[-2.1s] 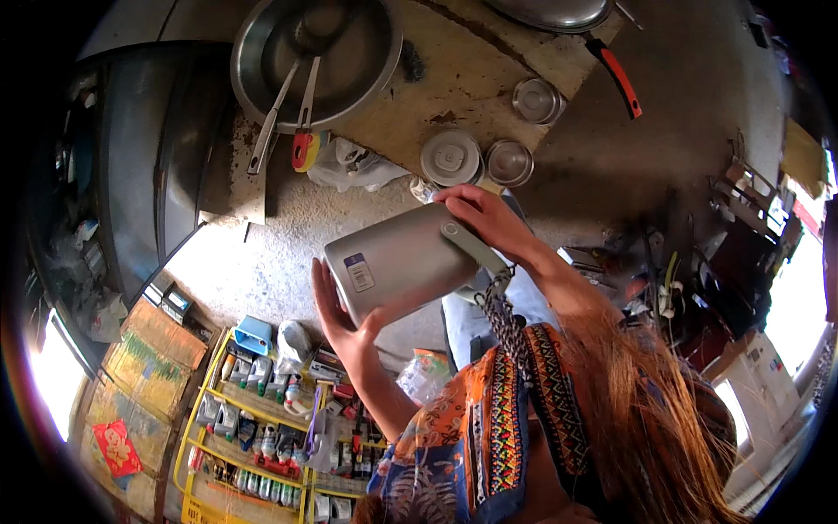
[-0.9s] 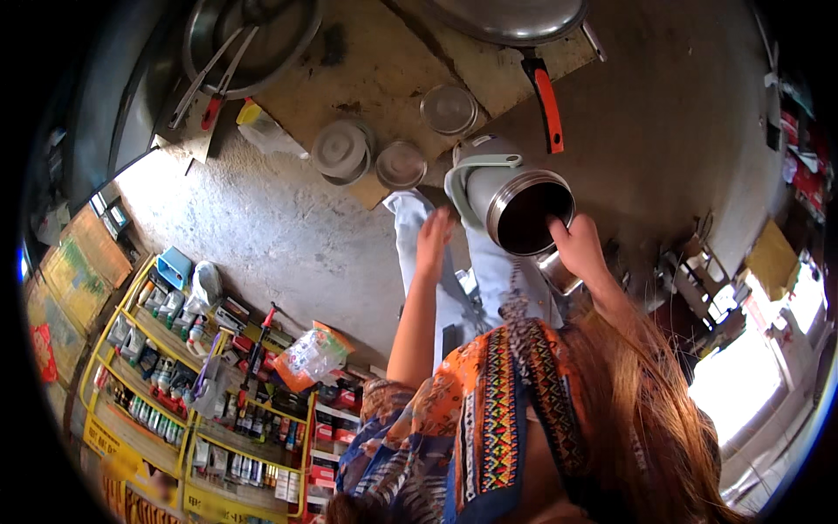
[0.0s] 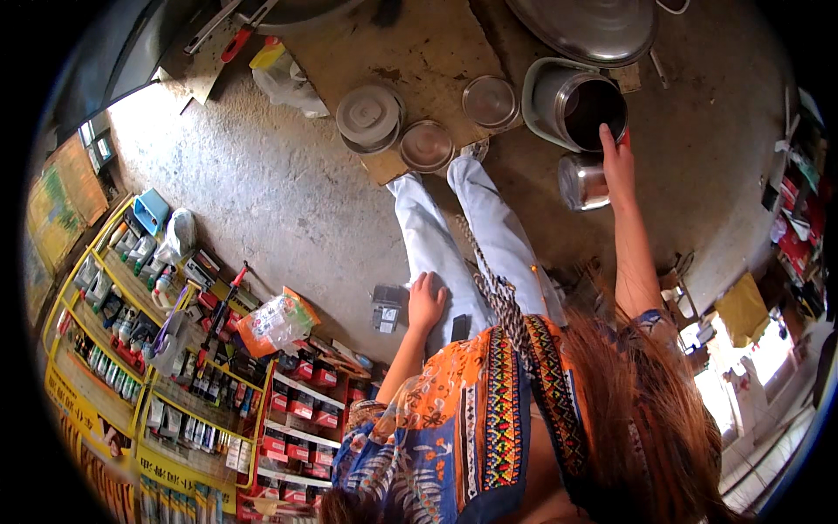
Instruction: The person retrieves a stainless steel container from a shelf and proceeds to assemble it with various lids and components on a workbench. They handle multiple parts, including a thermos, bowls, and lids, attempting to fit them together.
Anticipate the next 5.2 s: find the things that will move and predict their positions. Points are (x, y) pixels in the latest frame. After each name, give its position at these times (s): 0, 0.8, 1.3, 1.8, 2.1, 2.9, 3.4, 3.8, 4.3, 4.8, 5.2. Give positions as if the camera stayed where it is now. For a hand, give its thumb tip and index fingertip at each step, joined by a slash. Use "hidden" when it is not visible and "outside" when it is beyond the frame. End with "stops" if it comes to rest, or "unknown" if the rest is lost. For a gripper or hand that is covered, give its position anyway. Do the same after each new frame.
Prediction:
threaded stainless steel bowl: (583, 182) (581, 195) (452, 221) (337, 242) (350, 230) (345, 238) (364, 230) (424, 213) (392, 291) (385, 362) (343, 393)
large gray round lid: (367, 115) (367, 115) (367, 115) (367, 115) (373, 109) (395, 131) (420, 166) (455, 244) (494, 227) (391, 299) (323, 325)
left hand: (443, 290)/(430, 273) (461, 268)/(451, 249) (471, 251)/(418, 192) (364, 248)/(310, 231) (360, 236)/(327, 220) (303, 253)/(365, 192) (316, 240)/(369, 187) (384, 215)/(424, 200) (326, 289)/(418, 229) (321, 392)/(388, 291) (297, 418)/(339, 332)
right hand: (608, 126)/(601, 125) (623, 169)/(602, 166) (473, 182)/(464, 172) (390, 141)/(401, 91) (385, 129)/(392, 68) (466, 99)/(397, 117) (509, 145)/(426, 144) (505, 268)/(471, 216) (558, 201)/(494, 189) (414, 291)/(419, 204) (349, 323)/(332, 245)

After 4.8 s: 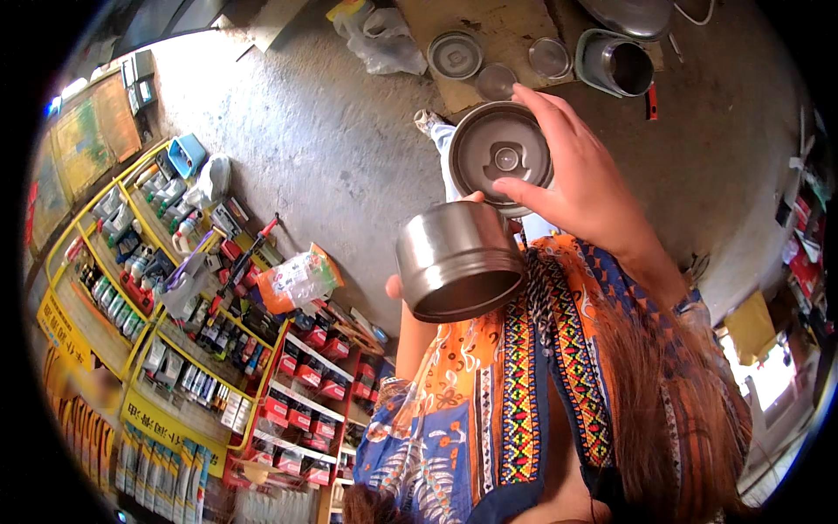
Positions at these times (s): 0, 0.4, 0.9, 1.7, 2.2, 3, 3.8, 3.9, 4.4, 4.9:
threaded stainless steel bowl: (460, 261) (400, 298) (297, 389) (427, 186) (412, 124) (418, 91) (445, 164) (435, 167) (428, 177) (426, 175)
large gray round lid: (501, 157) (415, 189) (217, 304) (517, 170) (516, 188) (487, 112) (473, 118) (460, 120) (452, 126) (450, 125)
small gray round lid: (456, 55) (456, 55) (456, 55) (456, 55) (456, 55) (456, 55) (456, 55) (456, 55) (465, 58) (564, 66)
left hand: (378, 288)/(471, 189) (334, 329)/(409, 227) (286, 302)/(301, 291) (381, 192)/(428, 147) (362, 146)/(406, 92) (377, 102)/(410, 71) (390, 165)/(434, 145) (384, 172)/(427, 147) (380, 183)/(428, 151) (379, 182)/(428, 149)
right hand: (509, 176)/(528, 91) (426, 213)/(434, 118) (338, 400)/(319, 188) (569, 122)/(521, 147) (504, 179)/(506, 170) (481, 92)/(489, 73) (476, 67)/(476, 75) (482, 54)/(497, 55) (496, 61)/(504, 58) (580, 90)/(580, 94)

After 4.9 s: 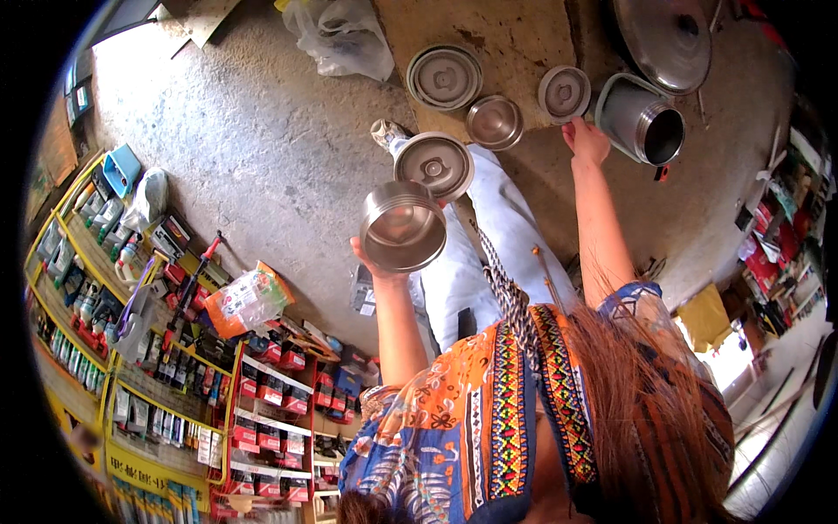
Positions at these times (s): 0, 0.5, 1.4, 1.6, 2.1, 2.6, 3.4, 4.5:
threaded stainless steel bowl: (402, 227) (398, 229) (390, 229) (390, 228) (391, 227) (393, 220) (404, 200) (422, 205)
large gray round lid: (433, 166) (429, 167) (414, 167) (415, 166) (416, 165) (416, 159) (420, 139) (425, 136)
translucent silicone sealing ring: hidden hidden hidden hidden hidden hidden (460, 55) (427, 130)
left hand: (347, 242)/(400, 189) (344, 244)/(396, 187) (339, 250)/(388, 188) (339, 248)/(389, 187) (340, 247)/(389, 187) (341, 242)/(386, 182) (357, 226)/(388, 167) (367, 233)/(402, 178)
right hand: (573, 116)/(571, 120) (533, 114)/(533, 112) (443, 96)/(450, 92) (452, 90)/(454, 84) (435, 101)/(429, 92) (439, 98)/(439, 89) (478, 83)/(485, 77) (440, 151)/(442, 142)

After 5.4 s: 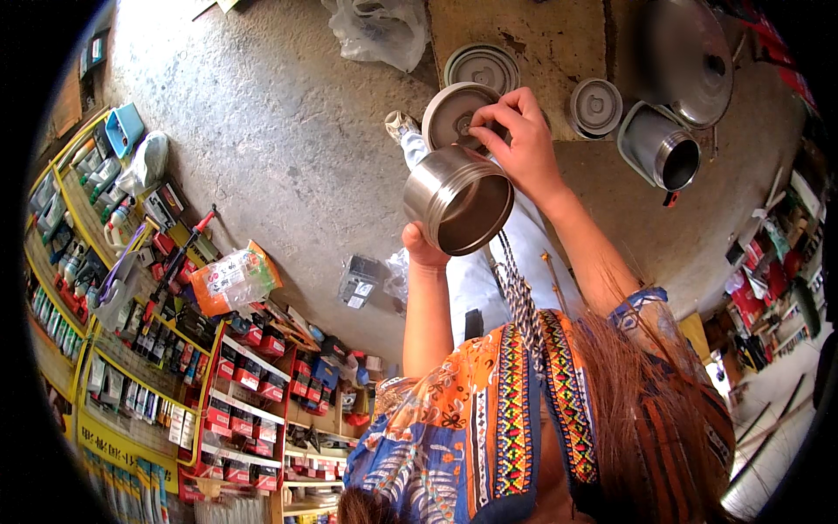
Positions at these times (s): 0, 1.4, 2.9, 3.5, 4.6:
threaded stainless steel bowl: (458, 200) (462, 201) (442, 208) (460, 238) (441, 274)
large gray round lid: (463, 121) (471, 126) (456, 124) (480, 132) (488, 195)
left hand: (397, 231)/(435, 186) (404, 223)/(439, 176) (376, 233)/(442, 156) (381, 289)/(467, 168) (390, 287)/(473, 190)
right hand: (475, 133)/(481, 123) (475, 131)/(489, 90) (512, 108)/(514, 85) (484, 145)/(494, 119) (491, 214)/(509, 191)

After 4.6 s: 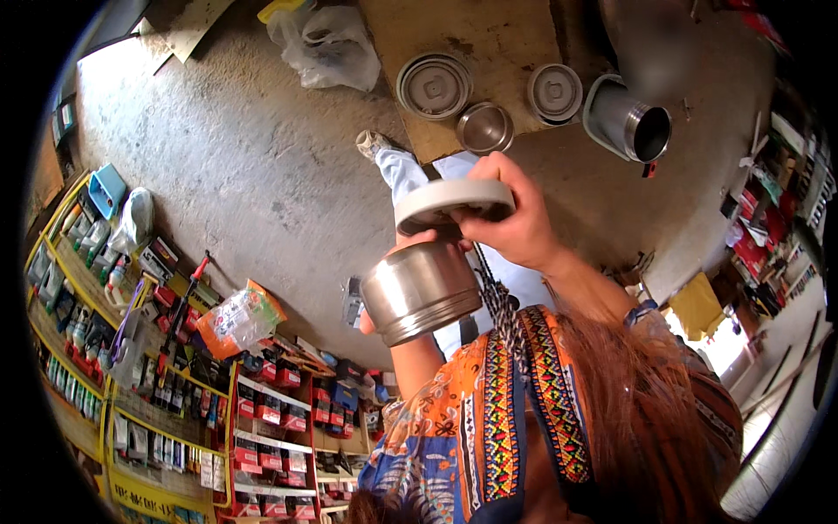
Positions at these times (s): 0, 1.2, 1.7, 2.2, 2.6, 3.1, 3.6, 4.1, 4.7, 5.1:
threaded stainless steel bowl: (420, 291) (393, 232) (395, 233) (396, 234) (396, 235) (398, 235) (397, 234) (397, 234) (399, 202) (377, 229)
large gray round lid: (453, 206) (410, 179) (409, 179) (409, 179) (409, 178) (410, 178) (410, 179) (410, 179) (418, 161) (389, 185)
small gray round lid: (433, 86) (433, 86) (433, 86) (432, 87) (462, 85) (488, 126) stops
translucent silicone sealing ring: hidden hidden (440, 80) (434, 86) (460, 86) hidden hidden hidden hidden hidden
white silicone sealing ring: hidden hidden hidden hidden hidden (434, 86) (434, 86) (436, 83) (457, 97) (422, 159)
left hand: (372, 312)/(440, 203) (346, 259)/(373, 204) unknown
right hand: (459, 224)/(472, 199) (452, 121)/(451, 105) (455, 104)/(459, 92) (453, 119)/(450, 110) (483, 126)/(479, 114) (500, 162)/(497, 151) (508, 116)/(507, 115) (461, 70)/(471, 59) (463, 90)/(461, 88) (439, 151)/(436, 146)

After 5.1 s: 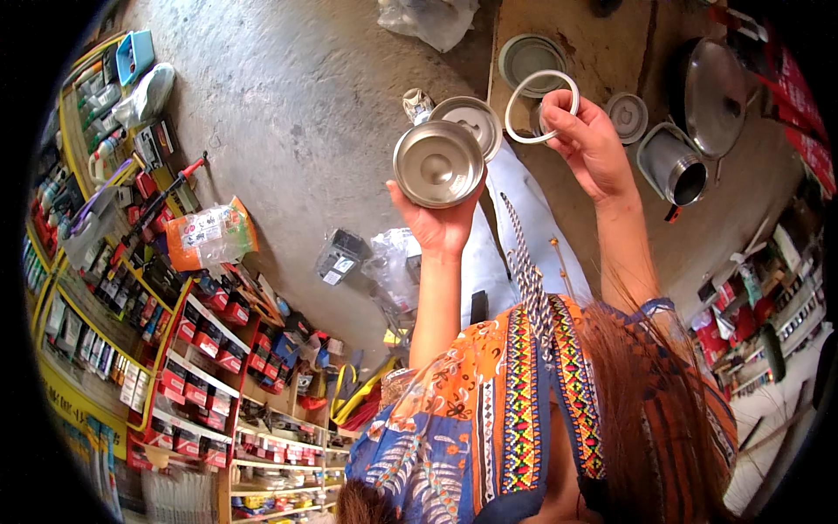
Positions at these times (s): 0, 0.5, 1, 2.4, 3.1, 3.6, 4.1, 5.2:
threaded stainless steel bowl: (437, 164) (448, 213) (451, 191) (573, 182) (429, 241) (340, 281) (245, 323) (108, 318)
large gray round lid: (469, 126) (489, 150) (550, 142) (650, 167) (487, 130) (360, 181) (234, 226) (86, 240)
white silicone sealing ring: (541, 106) (493, 141) (555, 139) (678, 175) (647, 95) (343, 193) (221, 236) (81, 245)
left hand: (388, 185)/(425, 141) (383, 231)/(448, 165) (390, 213)/(440, 154) (565, 139)/(587, 130) (385, 210)/(457, 154) (332, 266)/(349, 220) (235, 314)/(237, 264) (101, 315)/(95, 261)
right hand: (549, 109)/(544, 106) (509, 142)/(522, 135) (580, 138)/(573, 136) (663, 188)/(656, 178) (577, 141)/(573, 117) (399, 219)/(375, 199) (256, 219)/(259, 161) (82, 218)/(85, 176)

